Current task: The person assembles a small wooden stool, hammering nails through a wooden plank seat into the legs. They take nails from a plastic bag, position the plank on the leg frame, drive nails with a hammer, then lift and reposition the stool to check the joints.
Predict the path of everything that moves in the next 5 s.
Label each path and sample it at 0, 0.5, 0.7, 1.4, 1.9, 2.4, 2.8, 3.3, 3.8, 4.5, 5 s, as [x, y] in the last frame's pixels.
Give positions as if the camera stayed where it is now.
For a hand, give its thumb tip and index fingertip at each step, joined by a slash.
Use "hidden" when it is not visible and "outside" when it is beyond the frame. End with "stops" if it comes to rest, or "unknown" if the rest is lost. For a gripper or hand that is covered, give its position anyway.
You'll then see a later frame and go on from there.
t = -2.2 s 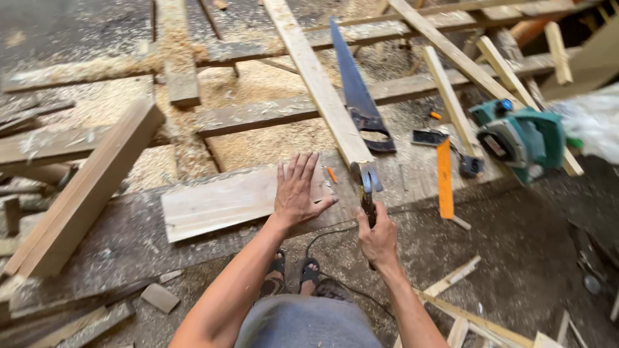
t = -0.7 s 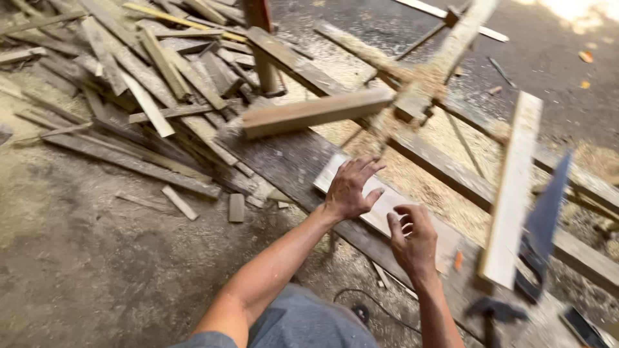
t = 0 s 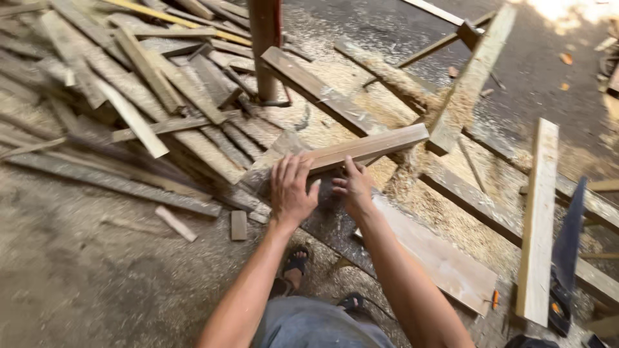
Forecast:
wooden leg board: [353, 146] [348, 148] [352, 146] [347, 145] [370, 139] [368, 143] [373, 142] [435, 167] [550, 286] outside outside
wooden leg board: [356, 155] [350, 157] [355, 155] [346, 153] [357, 138] [358, 143] [362, 141] stops
left hand: [318, 183]/[309, 159] [308, 180]/[294, 137] [297, 180]/[290, 128] [321, 147]/[322, 145] [342, 128]/[342, 104] [354, 165]/[351, 146] [356, 160]/[356, 128] [415, 237]/[434, 191] [526, 283]/[532, 242] [489, 303]/[499, 269] [455, 321]/[495, 292]
right hand: [348, 154]/[348, 159] [361, 143]/[357, 155] [358, 144]/[352, 153] [364, 170]/[387, 138] [355, 154]/[365, 160] [363, 153]/[359, 156] [361, 149]/[363, 152] [428, 173]/[416, 170] [486, 272]/[555, 252] outside outside

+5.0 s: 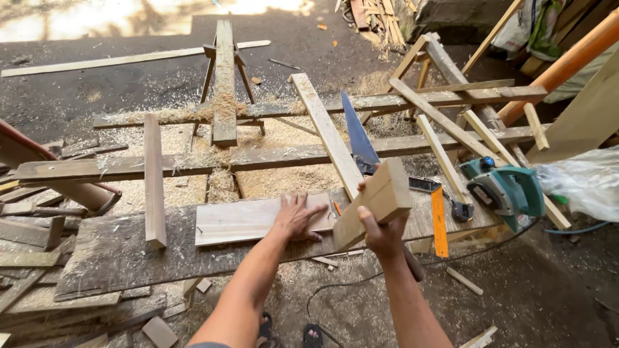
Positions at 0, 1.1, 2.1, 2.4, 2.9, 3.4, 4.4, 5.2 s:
wide wooden plank with nails: [265, 219] [135, 201] [80, 207] [88, 219] [137, 279] [152, 283] [157, 281] [166, 282]
wooden leg board: [372, 205] [268, 191] [233, 202] [215, 196] [251, 237] [257, 257] [261, 271] [267, 277]
left hand: [322, 246]/[331, 203] [225, 220]/[225, 150] [171, 231]/[191, 155] [145, 232]/[155, 147] [150, 253]/[169, 189] [158, 271]/[175, 203] [156, 281]/[179, 210] [156, 282]/[179, 213]
right hand: [364, 208]/[384, 169] [249, 192]/[260, 144] [211, 198]/[203, 149] [184, 195]/[172, 148] [178, 225]/[176, 193] [189, 238]/[190, 207] [180, 250]/[182, 217] [183, 254]/[188, 218]

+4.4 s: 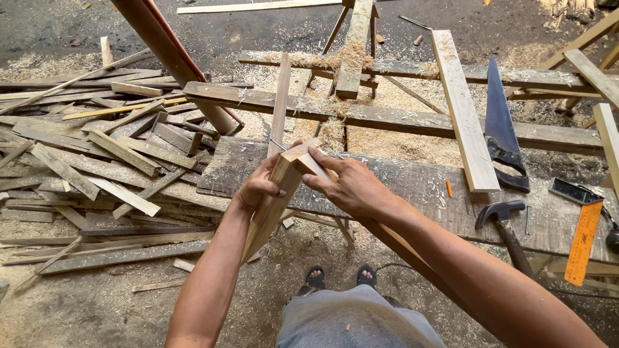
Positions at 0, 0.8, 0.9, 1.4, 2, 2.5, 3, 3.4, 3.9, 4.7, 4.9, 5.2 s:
wide wooden plank with nails: [271, 200] [278, 205] [279, 206] [281, 204] [281, 204] [281, 205] [280, 204] [277, 205] [245, 153] [199, 79] [206, 68] [214, 70]
wooden leg board: [368, 220] [371, 228] [372, 227] [373, 229] [373, 230] [374, 231] [373, 230] [375, 233] [373, 204] [341, 145] [341, 136] [342, 135]
left hand: [277, 198]/[303, 144] [277, 199]/[302, 147] [277, 199]/[302, 147] [281, 199]/[308, 148] [279, 199]/[307, 151] [281, 199]/[309, 150] [282, 200]/[311, 152] [281, 201]/[309, 152] [278, 161]/[305, 99] [300, 110]/[342, 43] [310, 103]/[347, 39] [312, 103]/[354, 43]
right hand: [304, 177]/[307, 150] [305, 182]/[312, 152] [306, 183]/[314, 154] [308, 184]/[316, 156] [308, 187]/[314, 159] [310, 186]/[315, 160] [310, 186]/[314, 160] [312, 187]/[315, 159] [315, 151]/[317, 111] [341, 96]/[335, 75] [344, 90]/[340, 66] [346, 91]/[345, 65]

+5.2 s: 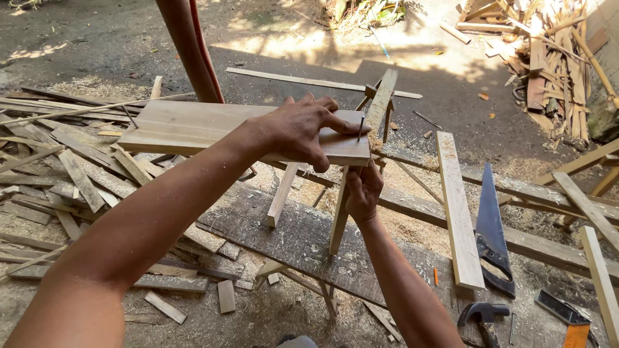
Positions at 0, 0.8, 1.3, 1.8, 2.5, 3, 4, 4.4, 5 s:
wide wooden plank with nails: [247, 132] [248, 139] [247, 140] [250, 142] [257, 143] stops
wooden leg board: [341, 206] [342, 209] [344, 211] [344, 213] [350, 217] stops
left hand: [320, 175]/[363, 136] [320, 190]/[358, 150] [322, 192]/[359, 150] [323, 190]/[362, 147] [320, 193]/[359, 150] [324, 192]/[361, 147] [327, 194]/[361, 146] [328, 192]/[370, 146] [328, 186]/[360, 144]
right hand: [351, 170]/[354, 149] [367, 181]/[361, 156] [371, 162]/[374, 162] [373, 164]/[375, 162] [355, 186]/[372, 160] [356, 184]/[369, 160] [381, 178]/[375, 161] [387, 168]/[385, 165] [385, 167]/[385, 164]

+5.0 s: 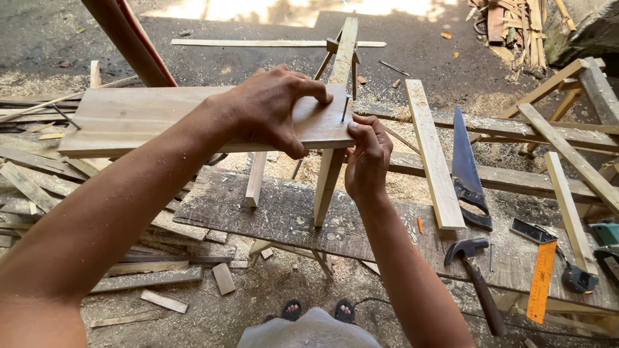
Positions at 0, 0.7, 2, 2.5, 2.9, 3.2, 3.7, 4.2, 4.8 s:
claw hammer: [477, 280] [482, 280] [475, 198] [423, 172] [425, 172] [422, 170] [471, 140] [477, 84] [417, 21]
wide wooden plank with nails: [211, 119] [240, 112] [240, 108] [226, 112] [222, 116] [218, 117] [220, 118] [218, 118] [211, 118]
left hand: [300, 156]/[326, 105] [325, 159]/[354, 111] [340, 166]/[368, 118] [322, 167]/[353, 114] [315, 162]/[346, 113] [309, 166]/[341, 113] [310, 163]/[343, 110] [308, 158]/[341, 109] [304, 157]/[335, 107]
right hand: [356, 126]/[355, 123] [451, 213]/[456, 210] [453, 161]/[450, 167] [384, 127]/[400, 133] [374, 129]/[398, 130] [387, 124]/[385, 131] [424, 111]/[422, 120] [414, 90]/[419, 90] [396, 64]/[387, 41]

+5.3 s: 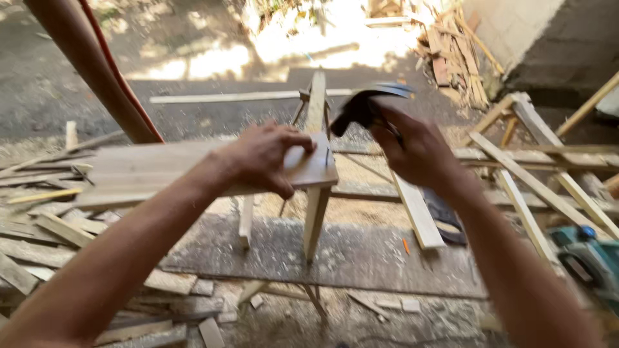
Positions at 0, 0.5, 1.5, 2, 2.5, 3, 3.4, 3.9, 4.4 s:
claw hammer: [387, 124] [376, 250] [343, 252] stops
wide wooden plank with nails: [208, 170] [209, 172] [200, 180] [196, 223] [187, 243] [188, 245] [175, 222] [175, 225] [175, 212]
wooden leg board: [316, 218] [316, 218] [311, 219] [304, 225] [319, 254] [324, 268] [311, 279] [283, 246] [289, 243]
left hand: [293, 201]/[316, 152] [287, 202]/[310, 155] [271, 202]/[296, 158] [226, 225]/[248, 182] [213, 232]/[237, 183] [213, 239]/[239, 191] [196, 242]/[223, 188] [187, 246]/[218, 175] [196, 237]/[225, 174]
right hand: [379, 129]/[371, 107] [356, 241]/[352, 229] [308, 189]/[315, 160] [270, 205]/[269, 173] [253, 206]/[253, 178] [258, 215]/[257, 191] [246, 222]/[245, 184] [235, 227]/[235, 181] [249, 219]/[248, 178]

